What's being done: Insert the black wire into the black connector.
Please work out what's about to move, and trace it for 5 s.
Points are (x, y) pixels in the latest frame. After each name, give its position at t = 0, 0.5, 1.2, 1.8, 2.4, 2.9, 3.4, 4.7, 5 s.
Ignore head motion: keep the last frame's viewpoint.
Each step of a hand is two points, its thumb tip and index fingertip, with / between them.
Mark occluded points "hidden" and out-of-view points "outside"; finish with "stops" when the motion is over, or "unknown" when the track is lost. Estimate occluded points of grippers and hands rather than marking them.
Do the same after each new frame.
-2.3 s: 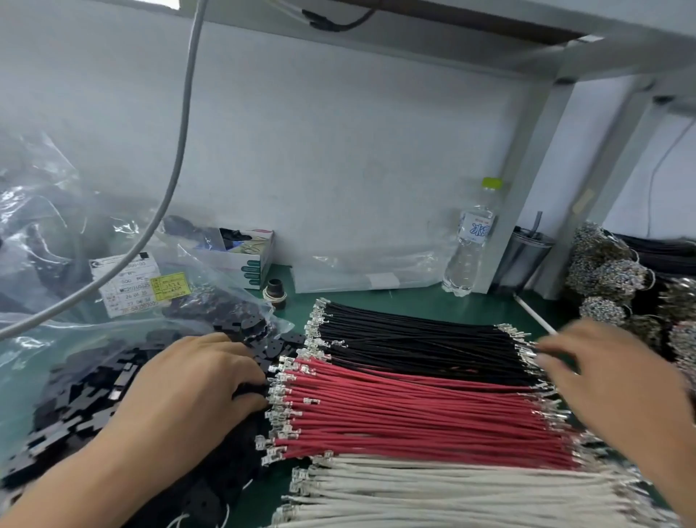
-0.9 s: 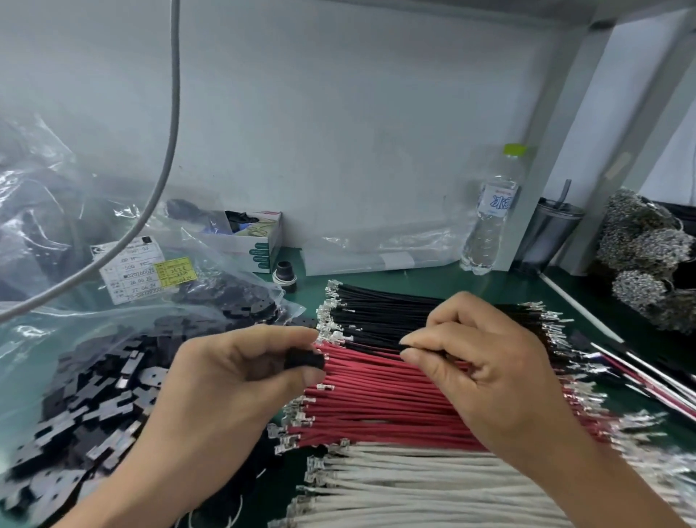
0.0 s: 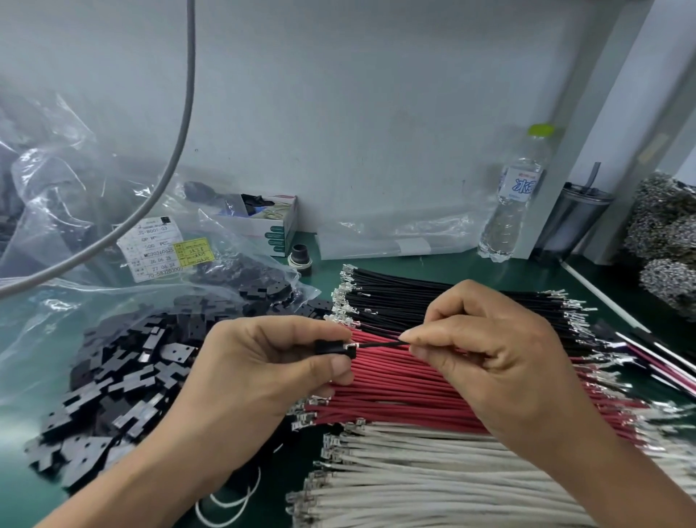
black connector: (332, 348) (334, 356) (348, 358) (310, 326) (332, 324) (333, 331) (328, 332) (353, 358) (339, 359)
black wire: (396, 344) (450, 362) (429, 359) (480, 343) (392, 332) (384, 332) hidden (387, 365) (477, 368)
red wire: hidden hidden hidden hidden (398, 333) (392, 335) (381, 334) (448, 358) (477, 360)
left hand: (342, 373)/(345, 334) (345, 382)/(352, 344) (356, 374)/(359, 346) (328, 337)/(326, 314) (332, 333)/(326, 312) (327, 327)/(338, 328) (334, 330)/(340, 330) (364, 375)/(365, 375) (357, 375)/(360, 359)
right hand: (413, 347)/(401, 342) (392, 364)/(386, 359) (381, 347)/(380, 353) (358, 371)/(363, 363) (411, 333)/(407, 335) (407, 329)/(393, 330) (406, 332)/(390, 325) (399, 361)/(403, 361) (368, 470)/(360, 419)

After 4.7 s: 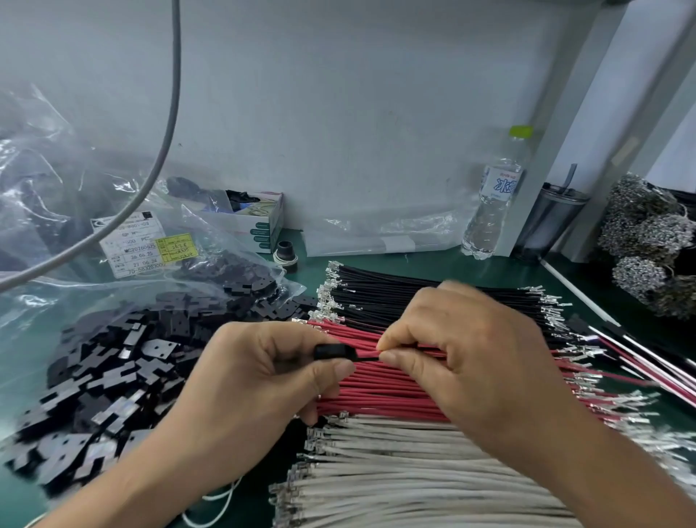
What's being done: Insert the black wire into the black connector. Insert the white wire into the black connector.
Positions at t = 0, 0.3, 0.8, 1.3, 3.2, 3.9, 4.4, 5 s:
black connector: (334, 352) (321, 353) (319, 348) (324, 350) (625, 327) stops
black wire: (368, 358) (454, 360) (367, 356) (372, 361) (692, 365) hidden hidden hidden
red wire: (426, 351) (454, 352) (486, 350) (538, 352) (695, 362) hidden hidden hidden
white wire: hidden hidden (373, 377) (373, 357) (693, 361) hidden hidden hidden
left hand: (345, 368)/(346, 368) (339, 369)/(342, 353) (330, 368)/(337, 345) (340, 372)/(347, 359) unknown
right hand: (379, 354)/(383, 354) (348, 459)/(342, 411) (386, 377)/(381, 385) (407, 355)/(392, 350) outside (393, 295)/(388, 286) (432, 270)/(424, 287) (436, 275)/(415, 278)

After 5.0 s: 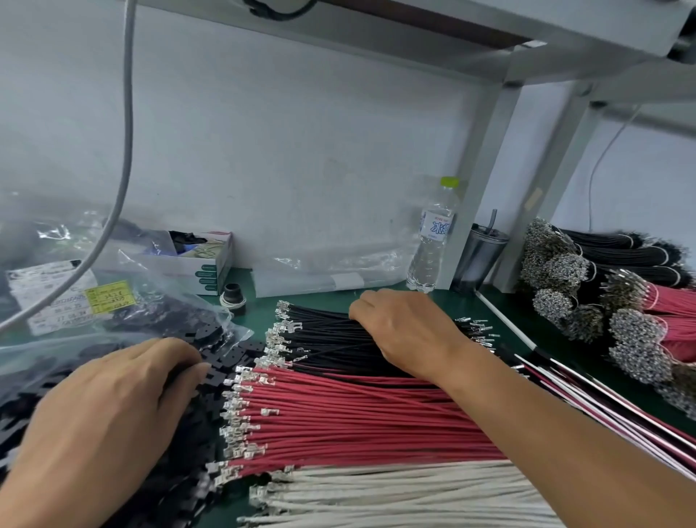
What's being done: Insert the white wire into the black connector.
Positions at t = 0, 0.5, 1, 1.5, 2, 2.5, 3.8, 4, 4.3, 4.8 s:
black connector: hidden (179, 372) (189, 358) (230, 370) (255, 400) (264, 408) (259, 421) (267, 421) (272, 408) (276, 397)
black wire: hidden hidden hidden (349, 363) (322, 394) (326, 400) (318, 411) (315, 415) (359, 403) (307, 389)
left hand: (202, 367)/(193, 368) (215, 365)/(223, 336) (206, 358)/(212, 338) (251, 374)/(264, 342) (273, 421)/(284, 393) (279, 425)/(289, 397) (276, 434)/(299, 417) (288, 439)/(306, 417) (284, 431)/(297, 399) (287, 420)/(296, 372)
right hand: (381, 315)/(362, 318) (341, 325)/(334, 325) (353, 309)/(345, 322) (368, 355)/(362, 354) (343, 388)/(331, 386) (343, 395)/(332, 399) (330, 399)/(323, 402) (324, 408)/(312, 410) (318, 396)/(312, 396) (324, 371)/(326, 374)

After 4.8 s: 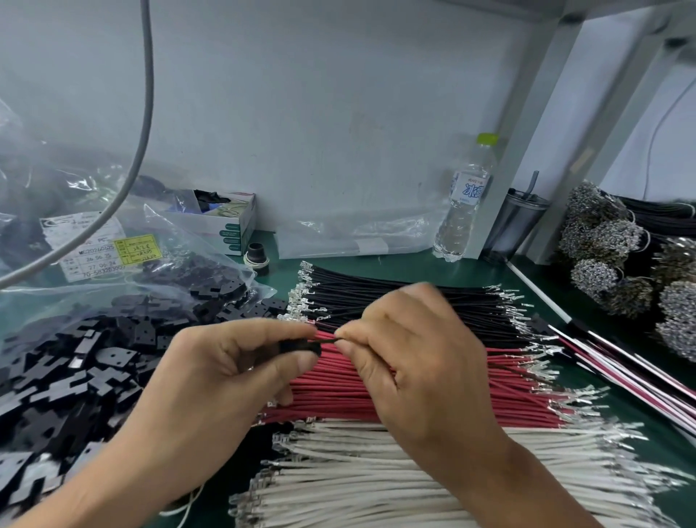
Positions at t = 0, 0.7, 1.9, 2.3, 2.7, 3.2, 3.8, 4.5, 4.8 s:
black connector: (299, 347) (258, 314) (303, 361) (308, 347) (296, 368) (284, 347) stops
black wire: (331, 342) (342, 318) (335, 353) (342, 345) (382, 379) (409, 354) (352, 354) (344, 354) (339, 357)
red wire: hidden (338, 342) (343, 357) (344, 350) (325, 375) (414, 341) (423, 344) (512, 342) (510, 344)
white wire: hidden hidden hidden hidden hidden hidden (399, 406) (423, 361) (415, 363)
left hand: (310, 370)/(320, 324) (265, 326)/(271, 300) (301, 362)/(308, 346) (325, 382)/(321, 324) (313, 387)/(313, 373) (297, 360)/(298, 347) (290, 366)/(292, 337) (294, 367)/(300, 337) (295, 366)/(300, 337)
right hand: (348, 326)/(350, 330) (352, 343)/(343, 340) (359, 344)/(351, 359) (354, 344)/(351, 363) (334, 364)/(338, 380) (328, 436)/(332, 407) (349, 405)/(354, 407) (369, 343)/(372, 353) (360, 347)/(362, 355)

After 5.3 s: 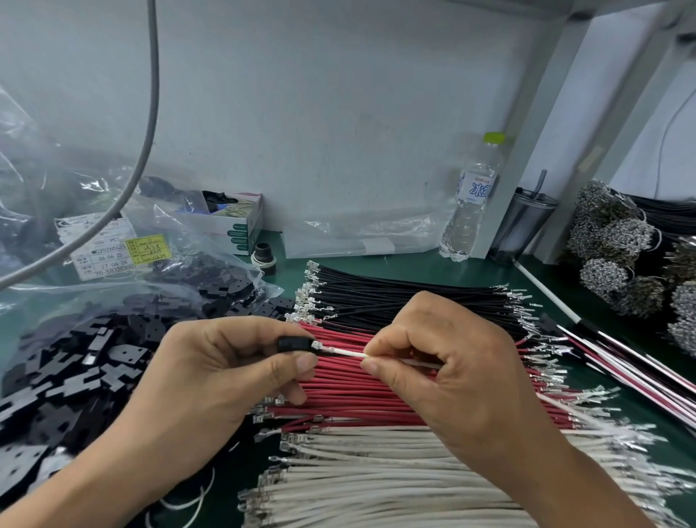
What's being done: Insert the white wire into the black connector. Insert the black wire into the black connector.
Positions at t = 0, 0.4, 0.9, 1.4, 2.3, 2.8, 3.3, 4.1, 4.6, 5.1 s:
black connector: (296, 344) (293, 347) (297, 348) (305, 366) (303, 310) (588, 320) stops
red wire: (520, 341) (512, 349) (506, 340) (498, 349) (569, 308) (646, 337) hidden hidden hidden hidden
white wire: (422, 364) (419, 376) (409, 372) (399, 386) (379, 302) (651, 337) hidden hidden hidden hidden
black wire: hidden hidden hidden hidden hidden hidden hidden hidden (367, 286) (371, 259)
left hand: (302, 364)/(307, 335) (309, 366)/(310, 341) (308, 373)/(310, 347) (328, 394)/(328, 364) (277, 315)/(285, 292) (245, 321)/(244, 286) (244, 352)/(249, 325) (250, 355)/(252, 333) (239, 302)/(238, 309) (268, 323)/(273, 311)
right hand: (364, 358)/(369, 360) (357, 364)/(356, 368) (359, 355)/(364, 362) (342, 374)/(344, 375) (405, 288)/(404, 288) (679, 351)/(664, 350) (408, 291)/(397, 279) (372, 296)/(370, 291) (380, 282)/(366, 280) (400, 262)/(385, 252)

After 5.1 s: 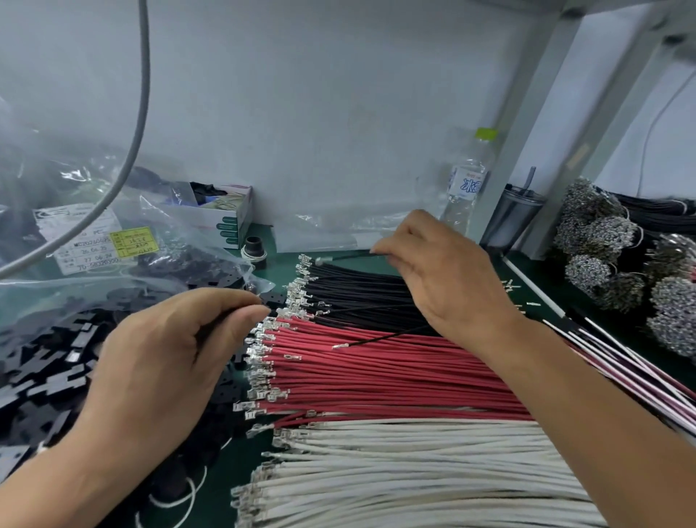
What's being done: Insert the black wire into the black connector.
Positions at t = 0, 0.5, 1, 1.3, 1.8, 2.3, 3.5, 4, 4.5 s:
black connector: (212, 323) (217, 322) (292, 345) (300, 356) (303, 355) (301, 363) (309, 367) (310, 359) (267, 321)
black wire: (364, 254) (459, 101) (378, 335) (368, 342) (412, 350) (413, 367) (400, 374) (394, 363) (393, 319)
left hand: (261, 318)/(265, 305) (267, 327)/(281, 296) (301, 362)/(317, 328) (307, 378)/(316, 361) (305, 374)/(321, 356) (307, 380)/(324, 358) (321, 380)/(328, 359) (316, 376)/(328, 355) (280, 336)/(284, 310)
right hand: (393, 257)/(378, 246) (490, 116)/(471, 101) (396, 332)/(390, 333) (385, 340)/(373, 333) (378, 340)/(372, 341) (372, 364)/(367, 373) (355, 352)/(352, 356) (353, 346)/(351, 349) (338, 381)/(341, 388)

